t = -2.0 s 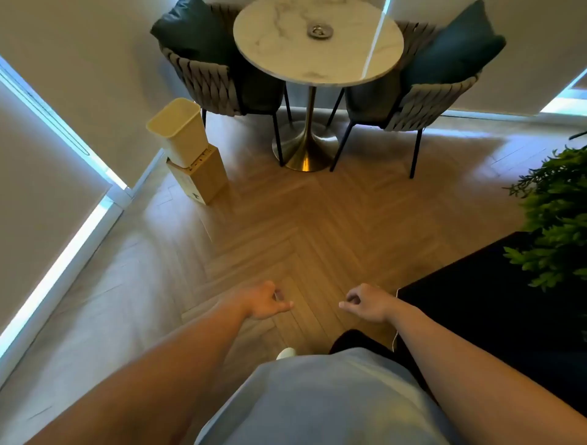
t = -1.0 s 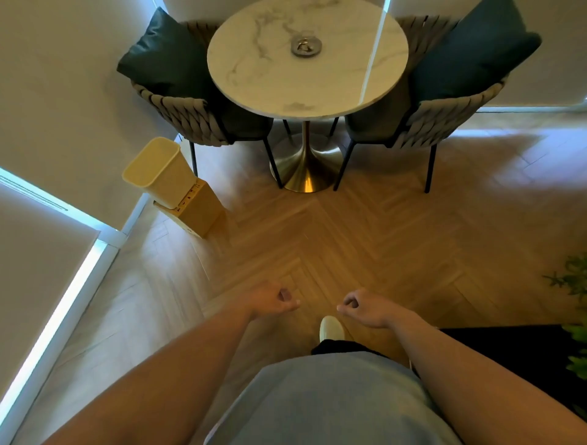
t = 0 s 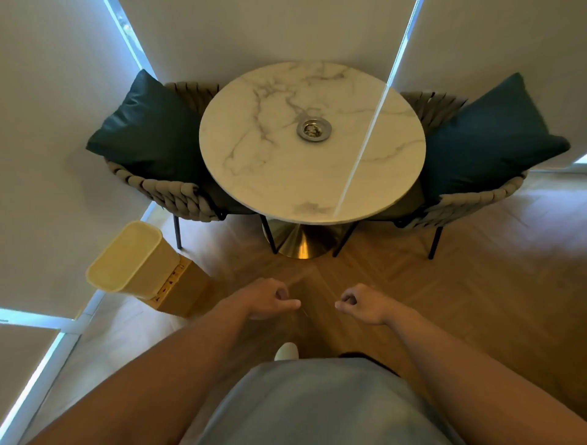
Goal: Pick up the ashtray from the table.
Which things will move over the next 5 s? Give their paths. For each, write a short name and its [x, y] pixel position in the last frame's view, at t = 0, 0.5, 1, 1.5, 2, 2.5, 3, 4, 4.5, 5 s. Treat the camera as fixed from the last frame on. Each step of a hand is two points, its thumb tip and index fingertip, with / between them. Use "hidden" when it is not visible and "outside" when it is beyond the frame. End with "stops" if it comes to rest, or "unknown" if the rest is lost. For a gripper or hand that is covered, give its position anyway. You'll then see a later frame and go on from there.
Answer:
round metal ashtray: [314, 129] [314, 129] [314, 129] [314, 129] [314, 129] [315, 129] [313, 135] [315, 117] [311, 108] [304, 112]
left hand: [298, 302]/[289, 299] [304, 242]/[293, 245] [322, 198]/[317, 199] [317, 175]/[310, 179] [300, 138]/[295, 138] [311, 134]/[300, 120] [310, 144]/[300, 125] [312, 129]/[308, 96] [304, 120]/[301, 90] [294, 125]/[297, 93]
right hand: [335, 302]/[339, 300] [335, 240]/[341, 243] [352, 189]/[355, 194] [345, 171]/[348, 176] [327, 134]/[333, 136] [325, 130]/[331, 121] [322, 141]/[323, 120] [322, 127]/[326, 101] [317, 116]/[322, 86] [306, 127]/[319, 95]

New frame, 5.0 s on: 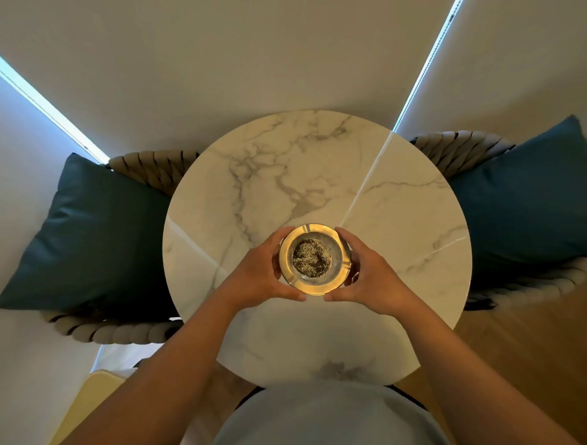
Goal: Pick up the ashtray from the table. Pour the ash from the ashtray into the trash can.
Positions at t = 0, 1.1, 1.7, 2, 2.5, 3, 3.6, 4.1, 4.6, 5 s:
round metal ashtray: [315, 259] [324, 442] outside outside outside outside outside [76, 439] [85, 431] [86, 430]
left hand: [306, 304]/[302, 236] outside outside outside outside outside outside outside outside/[53, 442] outside
right hand: [325, 302]/[334, 231] outside/[316, 390] outside outside outside outside outside outside/[58, 414] [94, 413]/[83, 419] [95, 413]/[87, 414]

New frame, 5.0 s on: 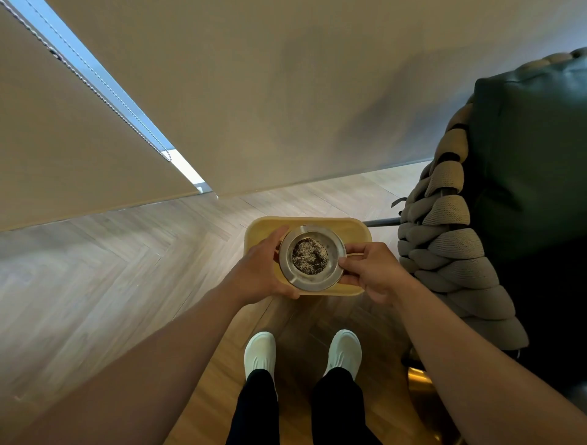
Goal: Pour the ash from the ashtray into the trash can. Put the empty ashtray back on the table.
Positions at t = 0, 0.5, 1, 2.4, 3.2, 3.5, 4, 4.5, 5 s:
round metal ashtray: [312, 258] [322, 248] [311, 254] [322, 253] [322, 251] [315, 250] [306, 257] [299, 268] [270, 427]
left hand: [303, 296]/[291, 228] [271, 301]/[260, 214] [269, 300]/[261, 218] [270, 299]/[267, 221] [286, 283]/[269, 218] [303, 285]/[297, 221] [302, 295]/[293, 226] [293, 326]/[283, 224] outside/[232, 254]
right hand: [337, 263]/[334, 255] [345, 252]/[340, 243] [332, 271]/[323, 254] [342, 259]/[345, 249] [343, 260]/[343, 250] [339, 258]/[337, 249] [323, 269]/[327, 231] [304, 326]/[326, 228] outside/[363, 289]

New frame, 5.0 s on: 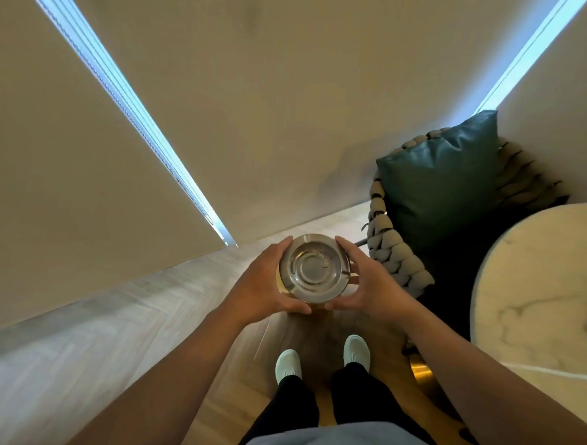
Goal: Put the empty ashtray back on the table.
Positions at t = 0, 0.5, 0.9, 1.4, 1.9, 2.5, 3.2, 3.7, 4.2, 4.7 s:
round metal ashtray: [315, 268] [348, 309] [457, 372] outside outside outside outside outside outside outside
left hand: [315, 309]/[295, 236] [340, 364]/[333, 262] [445, 439]/[446, 315] outside outside outside outside outside outside outside
right hand: [321, 305]/[330, 238] [348, 356]/[378, 266] [434, 423]/[506, 332] outside outside outside outside outside outside outside

